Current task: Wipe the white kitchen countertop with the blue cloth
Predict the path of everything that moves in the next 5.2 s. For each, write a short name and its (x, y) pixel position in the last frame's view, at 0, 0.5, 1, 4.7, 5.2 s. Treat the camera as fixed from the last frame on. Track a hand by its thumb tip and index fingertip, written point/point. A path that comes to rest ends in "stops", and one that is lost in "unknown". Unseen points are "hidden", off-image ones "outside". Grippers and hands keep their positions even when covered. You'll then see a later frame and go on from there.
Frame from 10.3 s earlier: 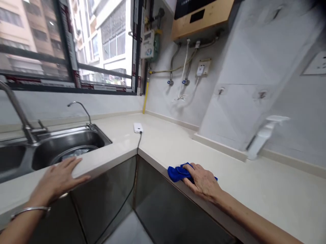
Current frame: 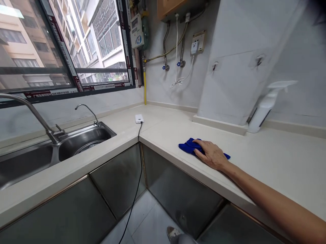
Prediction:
blue cloth: (193, 147) (228, 175) (287, 208) (246, 190) (164, 145)
right hand: (194, 149)/(192, 142) (235, 183)/(227, 168) (317, 231)/(297, 202) (257, 204)/(243, 179) (164, 150)/(163, 140)

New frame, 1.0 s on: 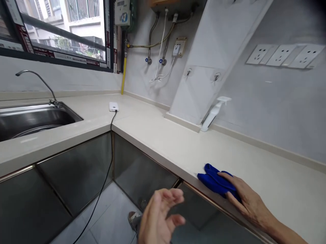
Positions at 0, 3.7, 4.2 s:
blue cloth: (216, 180) (196, 170) (138, 134)
right hand: (228, 192)/(222, 175) (201, 179)/(195, 163) (138, 140)/(138, 130)

